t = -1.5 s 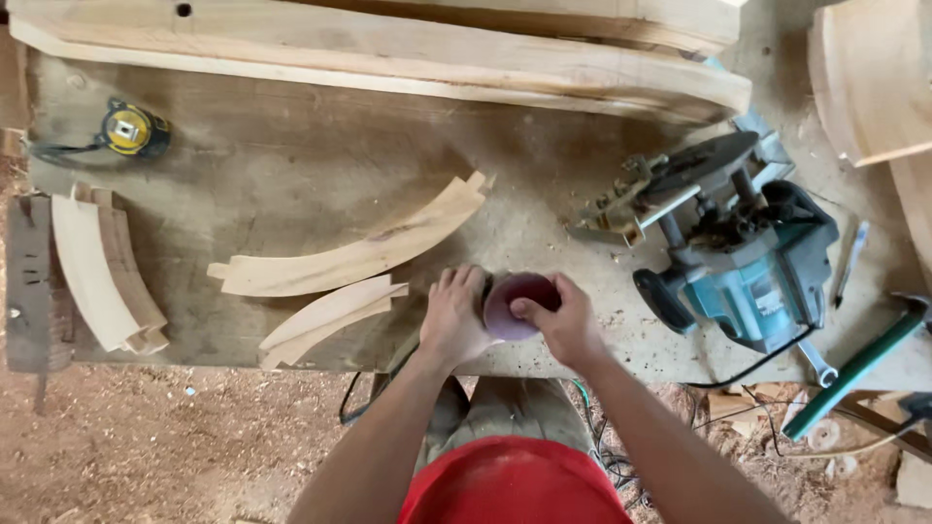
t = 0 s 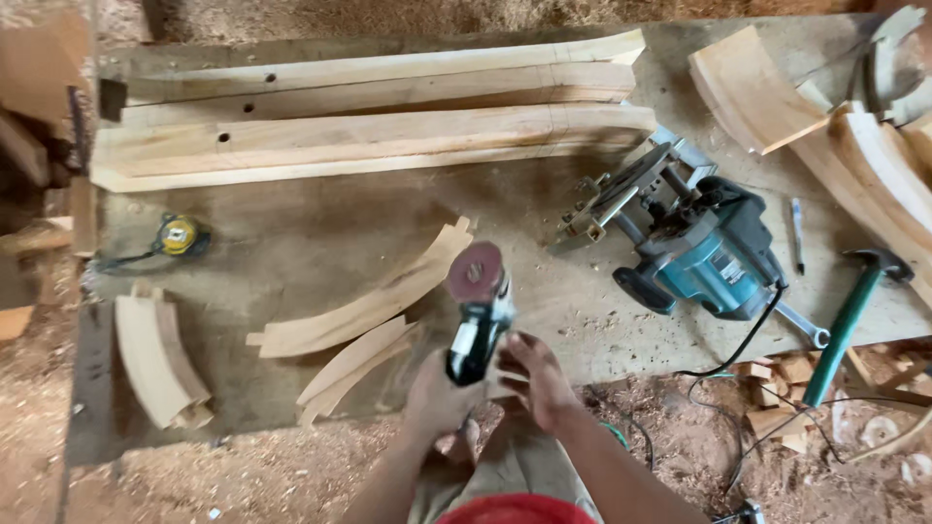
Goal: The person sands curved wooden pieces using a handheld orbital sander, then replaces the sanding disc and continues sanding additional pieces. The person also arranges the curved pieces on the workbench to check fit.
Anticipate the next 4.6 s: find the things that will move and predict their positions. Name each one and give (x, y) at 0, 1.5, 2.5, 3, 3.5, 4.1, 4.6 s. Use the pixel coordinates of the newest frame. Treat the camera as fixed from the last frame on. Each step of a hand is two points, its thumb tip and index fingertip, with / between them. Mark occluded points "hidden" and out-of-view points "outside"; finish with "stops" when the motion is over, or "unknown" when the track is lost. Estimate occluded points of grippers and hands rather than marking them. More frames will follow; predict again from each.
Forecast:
angle grinder with sanding disc: (475, 323) (555, 307) (583, 278) (606, 361) (596, 366) (532, 282) (491, 315)
pair of short curved wooden pieces: (355, 367) (355, 367) (355, 367) (406, 342) (407, 351) (388, 378) (388, 378)
left hand: (484, 387)/(461, 365) (553, 410)/(557, 402) (431, 408)/(408, 388) (390, 372)/(362, 342) (421, 372)/(390, 340) (483, 410)/(480, 335) (499, 374)/(495, 328)
right hand: (522, 337)/(510, 338) (585, 253)/(547, 272) (587, 266)/(570, 256) (586, 371)/(603, 316) (568, 376)/(602, 323) (568, 248)/(527, 248) (523, 310)/(507, 294)

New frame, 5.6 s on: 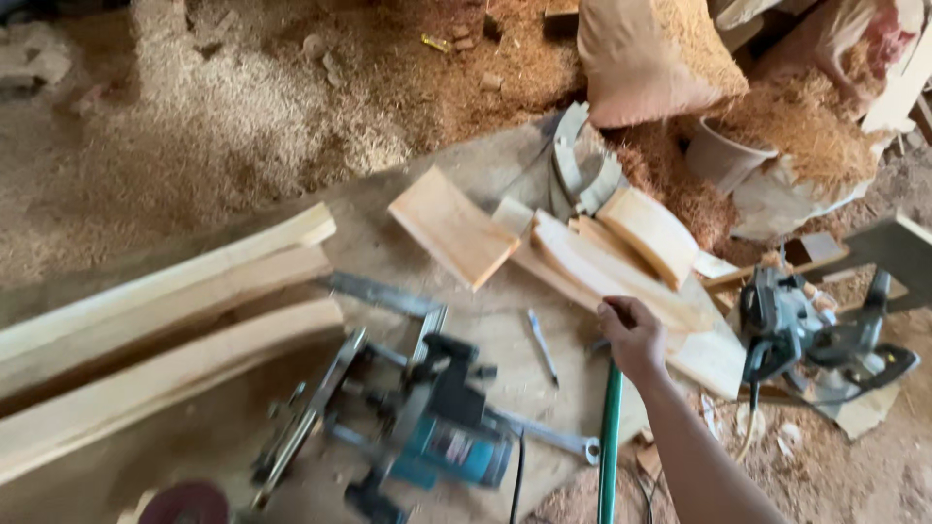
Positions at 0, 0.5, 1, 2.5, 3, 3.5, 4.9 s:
angle grinder with sanding disc: (186, 508) outside hidden (336, 508) stops
grey curved wooden template: (568, 172) (568, 172) (554, 172) outside outside outside outside
grey curved wooden template: (600, 186) (600, 186) (582, 167) outside outside outside outside
left hand: (415, 462)/(369, 424) (478, 368)/(450, 335) (467, 367)/(442, 341) outside outside outside outside
right hand: (602, 305)/(604, 301) (561, 218)/(584, 198) (552, 213)/(571, 198) outside outside outside outside

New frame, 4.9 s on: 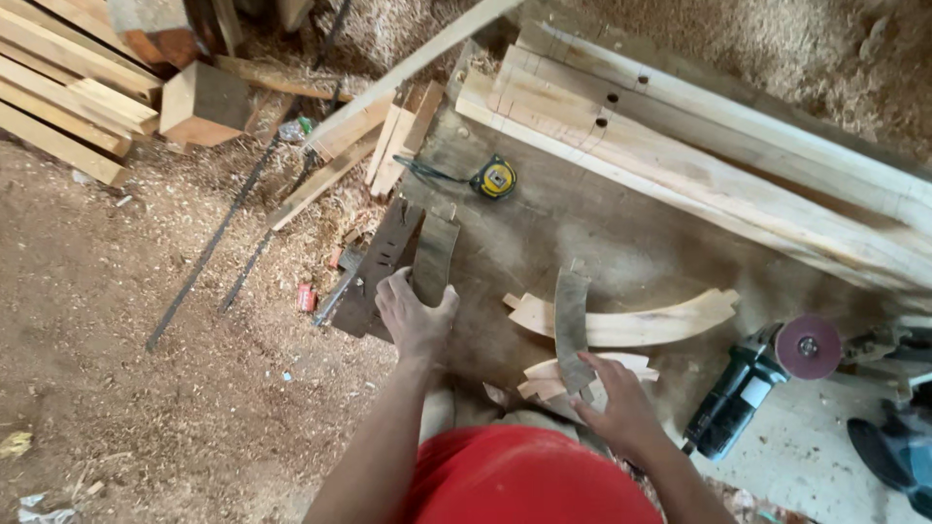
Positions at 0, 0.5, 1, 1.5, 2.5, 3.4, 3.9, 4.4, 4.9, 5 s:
grey curved wooden template: (434, 259) (431, 251) (432, 248) (430, 251) (431, 244) (540, 284) (610, 346) (656, 347) (660, 358) (663, 360)
grey curved wooden template: (571, 329) (567, 320) (571, 322) (572, 322) (572, 322) (606, 328) (678, 328) (678, 328) (682, 335) (687, 333)
left hand: (450, 289)/(408, 269) (449, 276)/(407, 258) (450, 271)/(409, 255) (450, 273)/(409, 258) (453, 264)/(407, 239) (519, 308)/(523, 263) (570, 357)/(610, 316) (565, 304)/(554, 270) (598, 324)/(565, 270) (595, 326)/(577, 271)
right hand: (575, 404)/(584, 354) (584, 402)/(588, 357) (581, 408)/(586, 366) (582, 406)/(587, 365) (573, 399)/(583, 364) (568, 337)/(615, 295) (645, 367)/(667, 331) (677, 388)/(685, 370) (677, 398)/(686, 379) (677, 398)/(684, 380)

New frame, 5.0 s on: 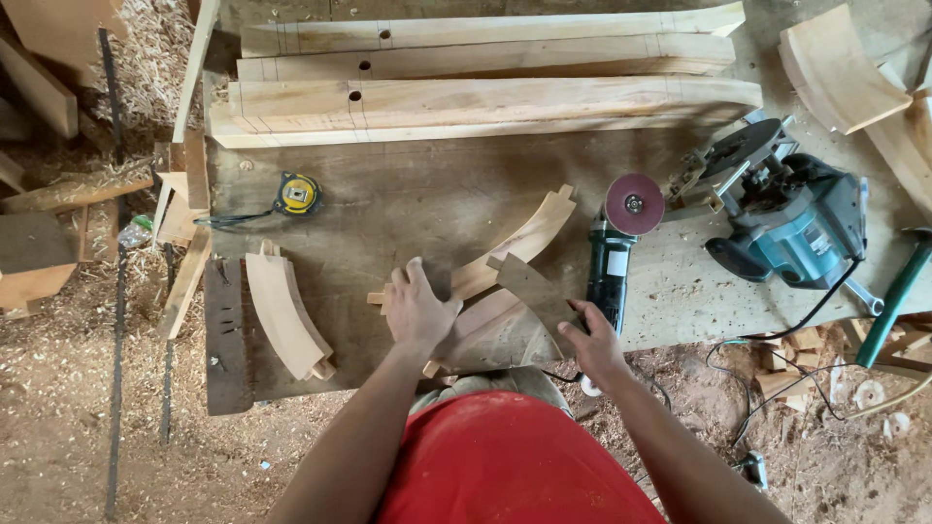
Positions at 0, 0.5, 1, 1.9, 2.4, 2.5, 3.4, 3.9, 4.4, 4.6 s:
grey curved wooden template: (539, 297) (524, 295) (521, 299) (521, 299) (523, 297) (522, 296) (531, 281) (526, 283) (533, 284) (544, 283)
grey curved wooden template: (435, 288) (401, 301) (367, 324) (362, 308) (316, 328) (318, 328) (284, 319) (247, 334) (249, 329) (302, 337)
left hand: (459, 300)/(418, 259) (399, 323)/(400, 270) (370, 280)/(374, 274) (387, 330)/(369, 288) (362, 296)/(364, 287) (358, 298)/(359, 291) (335, 320)/(295, 281) (309, 333)/(265, 297) (317, 330)/(279, 294) (381, 327)/(360, 288)
right hand: (561, 324)/(565, 304) (545, 317)/(554, 301) (551, 306)/(549, 305) (549, 306)/(551, 302) (550, 306)/(551, 303) (551, 306)/(551, 303) (540, 296)/(553, 292) (526, 320)/(559, 288) stops

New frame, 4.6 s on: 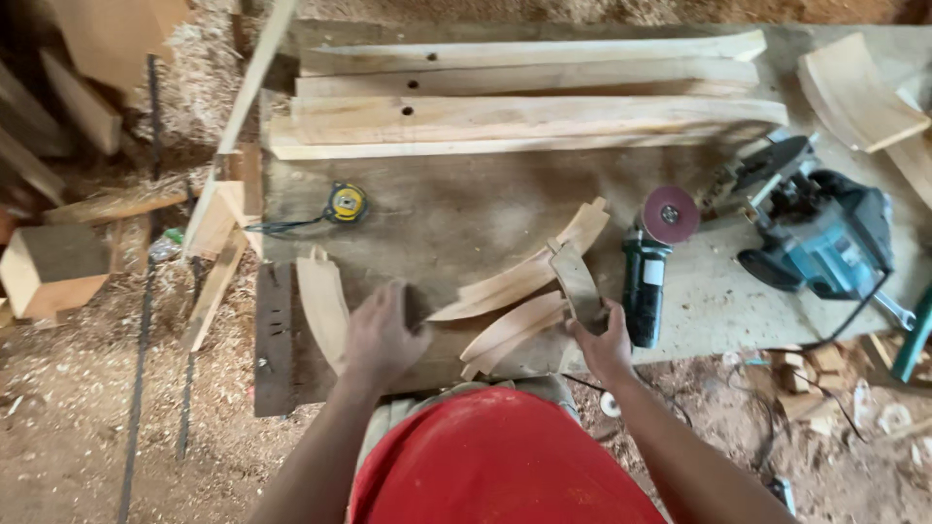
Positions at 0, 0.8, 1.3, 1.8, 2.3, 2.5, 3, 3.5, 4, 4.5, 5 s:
grey curved wooden template: (578, 285) (612, 314) (597, 261) (602, 269) (578, 278) (571, 275) (563, 276) (563, 286) (587, 294) (567, 282) (565, 295)
grey curved wooden template: (408, 309) (473, 307) (433, 295) (434, 200) (412, 265) (401, 280) (347, 311) (407, 226) (453, 180) (357, 305) (357, 301)
long curved wooden piece: (524, 275) (526, 271) (506, 259) (501, 216) (490, 224) stops
stack of short curved wooden pieces: (323, 306) (323, 306) (323, 306) (323, 306) (323, 306) (323, 306) (328, 296) (416, 220) (477, 175) (463, 185) (463, 185)
left hand: (428, 325)/(409, 286) (482, 334)/(459, 296) (446, 319)/(421, 285) (442, 221)/(416, 188) (435, 281)/(395, 258) (421, 289)/(380, 270) (375, 317)/(325, 321) (386, 256)/(383, 214) (457, 209)/(429, 170) (373, 317)/(334, 290) (373, 311)/(335, 287)
right hand: (568, 323)/(600, 300) (600, 352)/(631, 338) (585, 292)/(610, 273) (587, 293)/(617, 290) (574, 310)/(606, 290) (571, 311)/(599, 288) (565, 311)/(591, 285) (567, 321)/(591, 292) (583, 332)/(615, 309) (568, 320)/(597, 294) (563, 328)/(590, 303)

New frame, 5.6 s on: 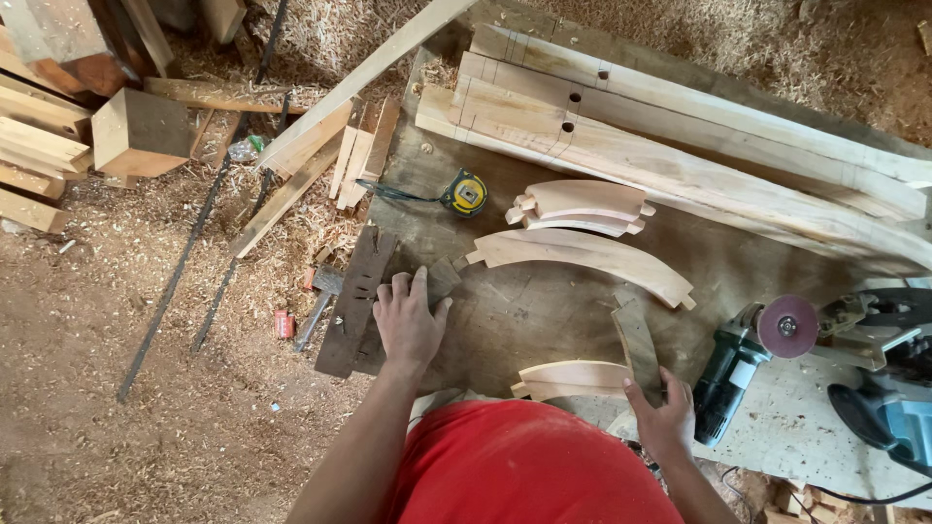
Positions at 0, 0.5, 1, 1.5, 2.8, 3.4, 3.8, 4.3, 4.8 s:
grey curved wooden template: (434, 287) (434, 286) (413, 306) (413, 306) (413, 306) (427, 285) stops
left hand: (448, 303)/(421, 267) (450, 303)/(423, 265) (326, 279)/(324, 266) (341, 320)/(332, 305) (397, 312)/(367, 278) (430, 311)/(427, 265) stops

